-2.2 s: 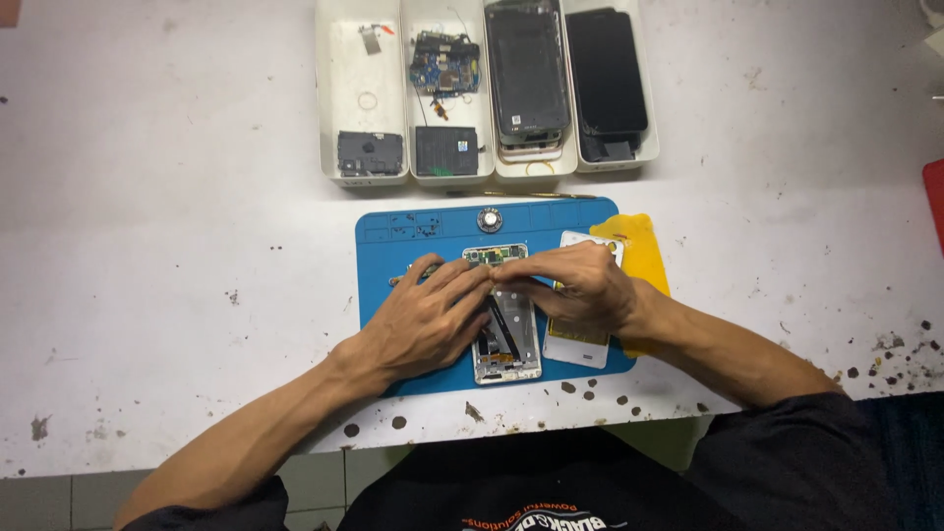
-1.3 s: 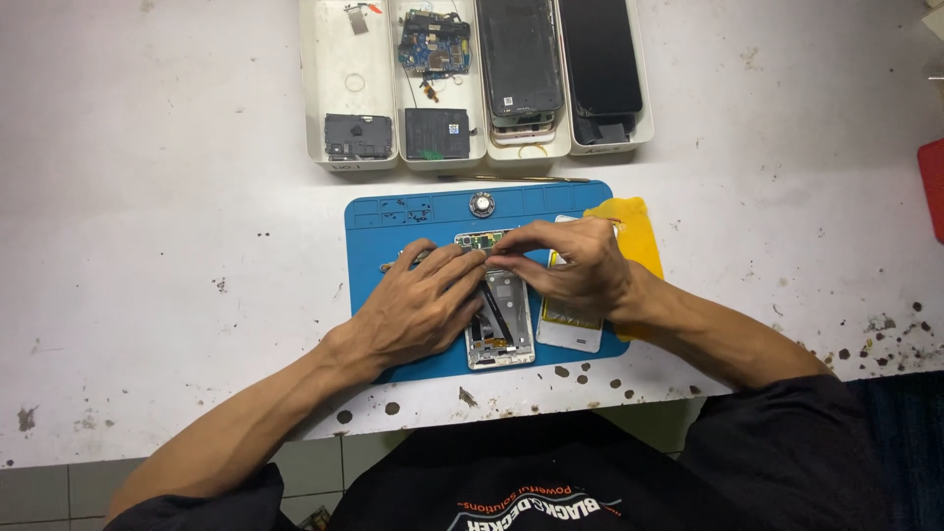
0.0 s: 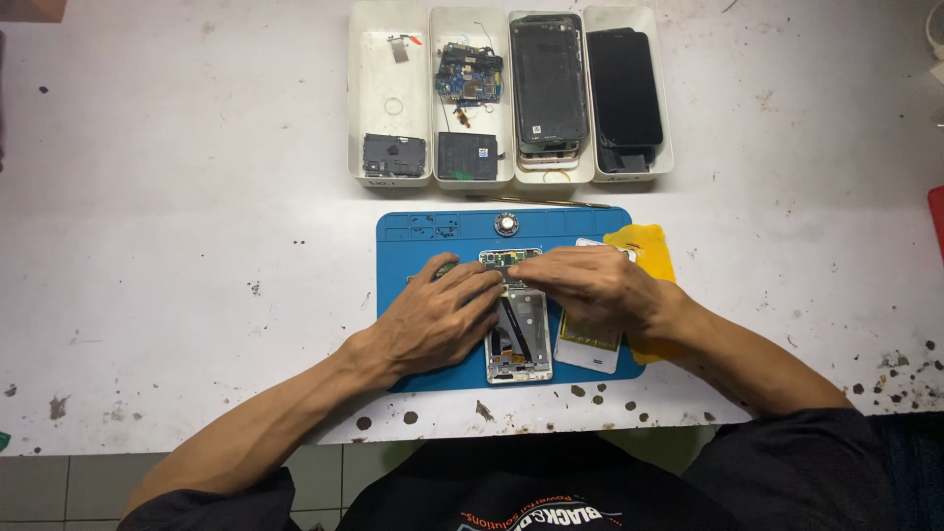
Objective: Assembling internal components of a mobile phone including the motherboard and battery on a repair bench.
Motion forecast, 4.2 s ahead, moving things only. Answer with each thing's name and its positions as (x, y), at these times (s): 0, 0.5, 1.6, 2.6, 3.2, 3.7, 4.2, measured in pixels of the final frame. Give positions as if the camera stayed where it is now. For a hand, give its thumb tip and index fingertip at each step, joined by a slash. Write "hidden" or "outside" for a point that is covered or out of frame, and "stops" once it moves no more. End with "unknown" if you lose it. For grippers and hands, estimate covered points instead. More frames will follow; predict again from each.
small silver metal connector bracket: (509, 277) (521, 277) (505, 281) (532, 271) (525, 266) (521, 276) hidden
left hand: (498, 311)/(500, 293) (497, 312)/(501, 290) (465, 290)/(485, 284) stops
right hand: (538, 284)/(515, 278) (531, 278)/(518, 272) (520, 283)/(513, 282) (532, 251)/(528, 244) (527, 256)/(521, 240) (529, 265)/(524, 257) (519, 290)/(503, 285)

